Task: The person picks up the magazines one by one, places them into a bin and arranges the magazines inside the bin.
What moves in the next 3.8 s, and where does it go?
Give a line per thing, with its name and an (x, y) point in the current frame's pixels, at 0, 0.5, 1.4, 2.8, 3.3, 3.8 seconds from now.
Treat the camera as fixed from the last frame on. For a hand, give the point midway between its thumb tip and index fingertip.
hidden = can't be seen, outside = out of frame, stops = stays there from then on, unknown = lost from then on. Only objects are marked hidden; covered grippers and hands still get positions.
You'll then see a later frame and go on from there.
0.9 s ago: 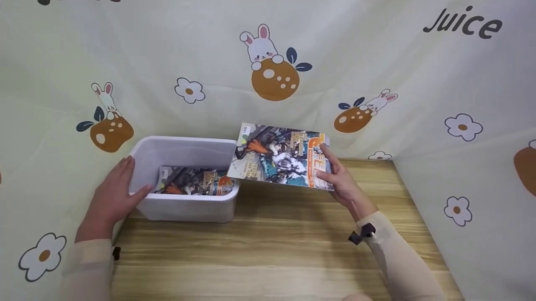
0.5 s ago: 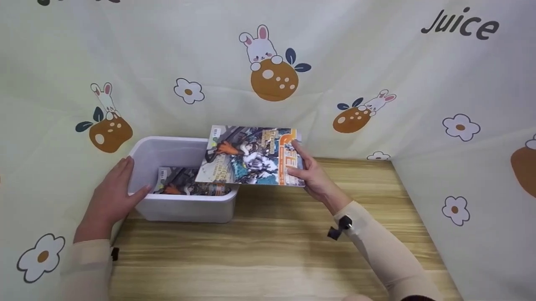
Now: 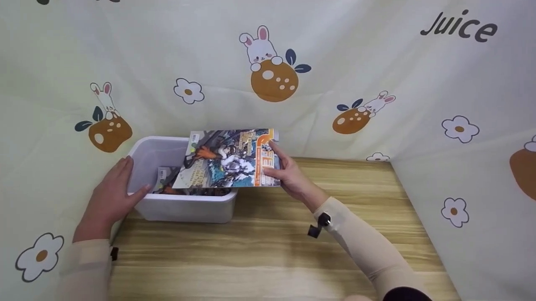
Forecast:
colorful illustrated magazine with orange title: (231, 158) (211, 163) (187, 161) (180, 165) (183, 167) (194, 176)
right hand: (264, 159) (245, 161) (218, 156) (206, 159) (205, 159) (211, 164)

